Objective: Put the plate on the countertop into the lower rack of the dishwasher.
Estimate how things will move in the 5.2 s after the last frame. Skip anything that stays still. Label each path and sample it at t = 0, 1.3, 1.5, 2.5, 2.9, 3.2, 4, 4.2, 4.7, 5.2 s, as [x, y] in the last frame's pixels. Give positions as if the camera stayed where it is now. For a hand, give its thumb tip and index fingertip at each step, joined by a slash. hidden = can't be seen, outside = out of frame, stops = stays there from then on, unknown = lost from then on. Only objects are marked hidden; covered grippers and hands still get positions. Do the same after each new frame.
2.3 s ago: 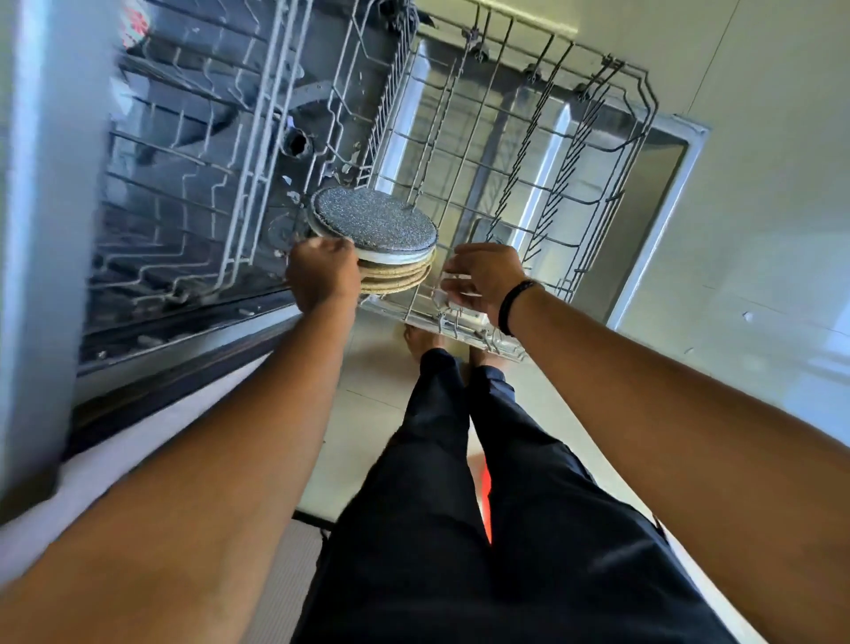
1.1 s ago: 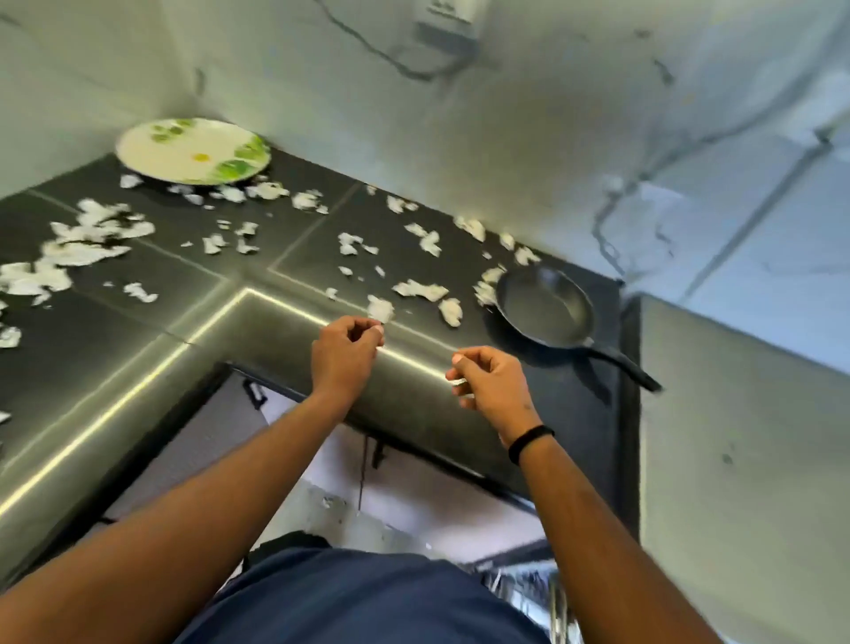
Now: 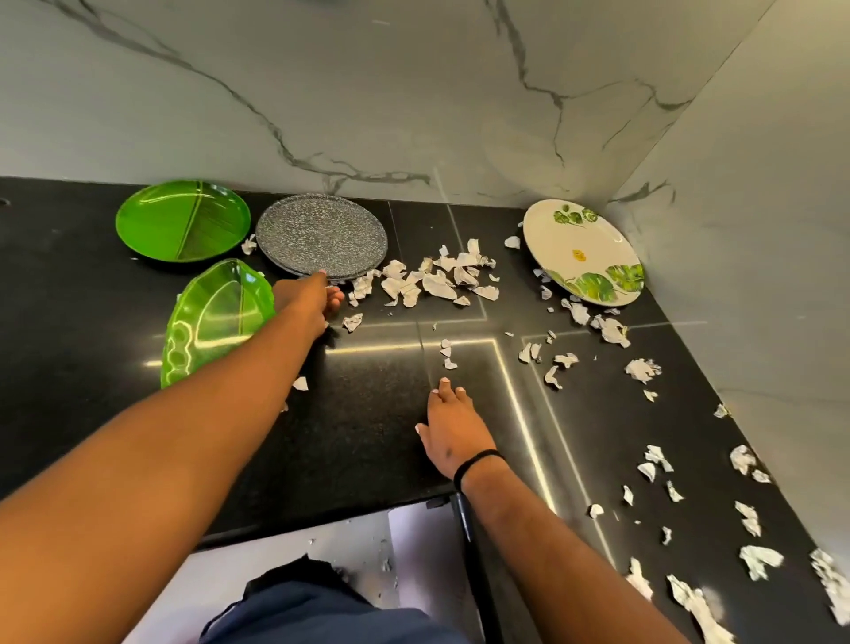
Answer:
grey speckled plate: [321, 236] outside outside outside outside outside outside outside outside outside
left hand: [318, 274]/[325, 287] outside outside outside outside outside outside outside outside outside
right hand: [423, 421]/[438, 387] outside outside outside outside outside outside outside outside outside

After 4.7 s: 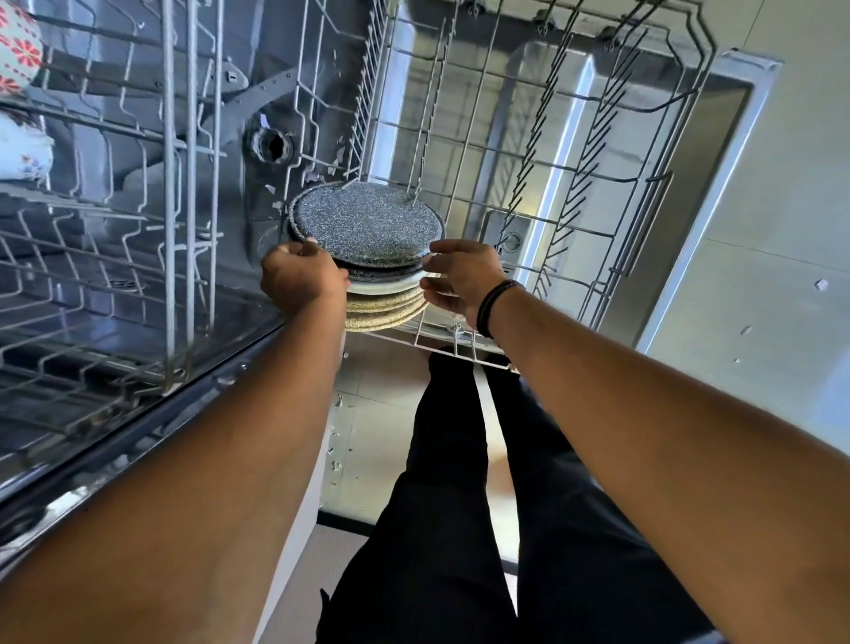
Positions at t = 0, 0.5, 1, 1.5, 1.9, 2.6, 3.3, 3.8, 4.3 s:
left hand: [299, 246]/[304, 249] [301, 273]/[335, 286] unknown
right hand: [427, 269]/[428, 252] [475, 278]/[464, 254] unknown

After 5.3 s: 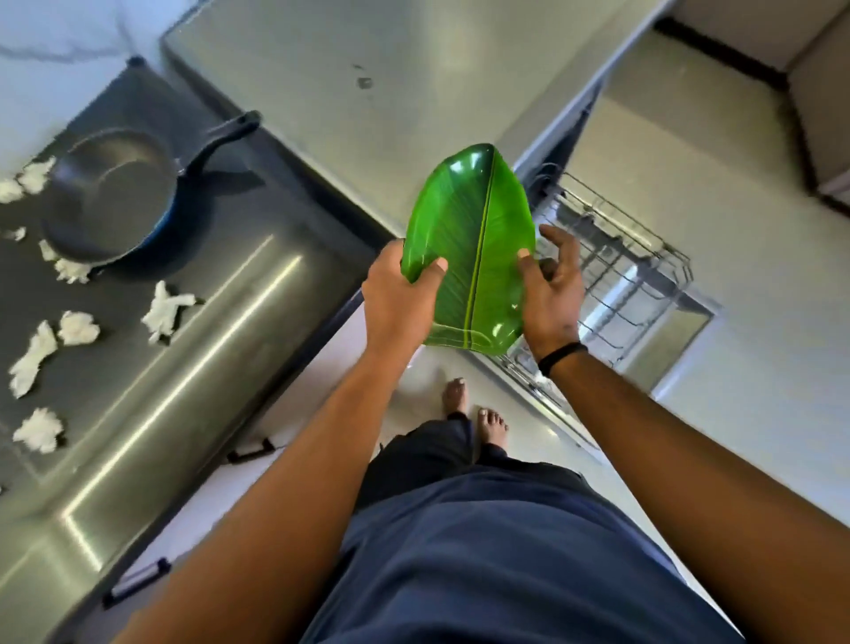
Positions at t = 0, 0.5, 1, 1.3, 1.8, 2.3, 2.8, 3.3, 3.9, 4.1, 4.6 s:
green leaf-shaped plate: [471, 250] [556, 323] [533, 352] [536, 357] [540, 354] [538, 351] [540, 344] [537, 345] [545, 353] stops
left hand: [440, 261]/[430, 256] [538, 306]/[528, 308] [517, 334]/[511, 329] [504, 334]/[502, 335] [513, 332]/[513, 334] [509, 332]/[509, 336] [519, 325]/[519, 332] [520, 328]/[520, 334] [541, 341]/[538, 346] [542, 338]/[540, 344] [543, 331]/[537, 343]
right hand: [528, 252]/[536, 235] [601, 357]/[627, 305] [567, 373]/[563, 365] [562, 372]/[558, 370] [564, 372]/[557, 370] [557, 367]/[549, 366] [553, 361]/[544, 359] [554, 368]/[542, 347] [574, 381]/[561, 365] stops

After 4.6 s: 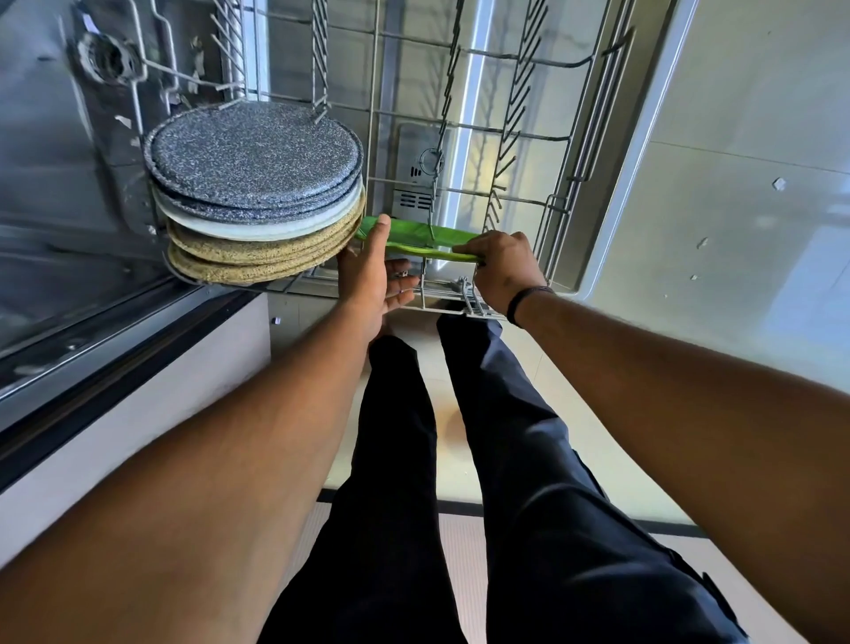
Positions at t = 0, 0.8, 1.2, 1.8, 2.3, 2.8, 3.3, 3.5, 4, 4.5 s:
green leaf-shaped plate: [424, 240] [425, 239] [429, 242] [396, 340] stops
left hand: [387, 218]/[391, 244] [394, 234]/[345, 230] [389, 239]/[343, 231] [322, 539]/[244, 375] unknown
right hand: [492, 268]/[460, 242] [495, 259]/[476, 245] [501, 276]/[485, 237] [470, 461]/[468, 386] unknown

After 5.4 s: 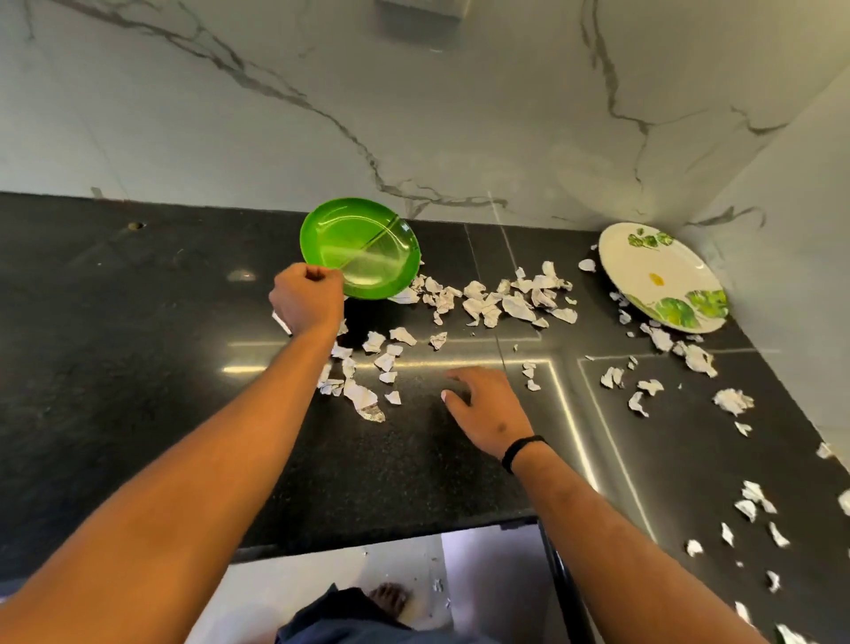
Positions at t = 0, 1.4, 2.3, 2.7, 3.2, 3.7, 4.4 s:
round green plate: [360, 248] hidden outside outside outside outside outside
left hand: [329, 277]/[333, 279] outside outside outside outside outside outside

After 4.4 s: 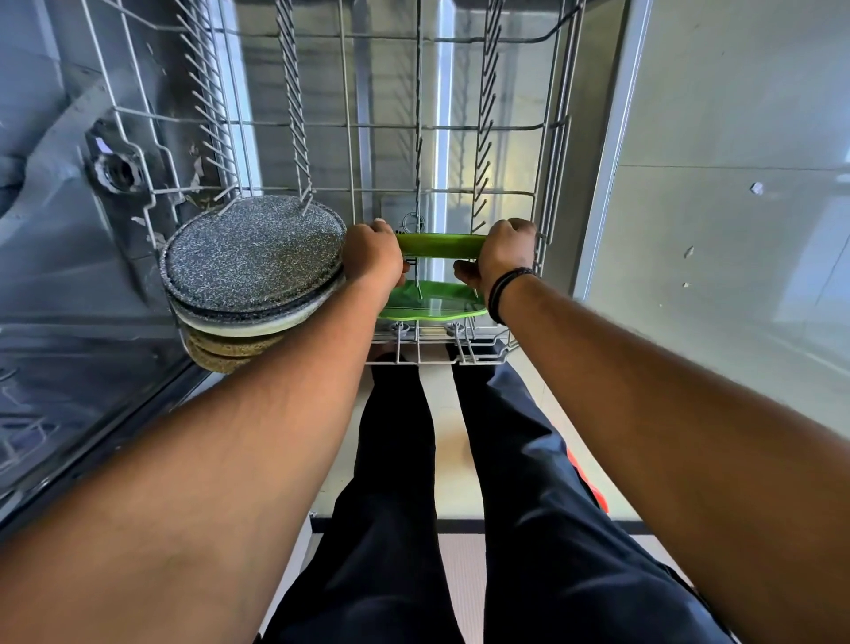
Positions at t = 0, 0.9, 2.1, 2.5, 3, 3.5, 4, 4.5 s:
round green plate: [440, 246] [450, 258] [445, 250] [456, 241] [456, 219] [449, 211] [447, 219] [447, 219]
left hand: [372, 217]/[383, 238] [391, 248]/[406, 249] [375, 243]/[386, 254] [385, 231]/[403, 236] [393, 208]/[407, 223] [389, 182]/[400, 205] [334, 287]/[333, 283] unknown
right hand: [501, 234]/[500, 224] [511, 256]/[515, 250] [513, 248]/[492, 241] [535, 227]/[515, 233] [526, 167]/[505, 197] [509, 172]/[519, 177] [475, 235]/[476, 250] unknown

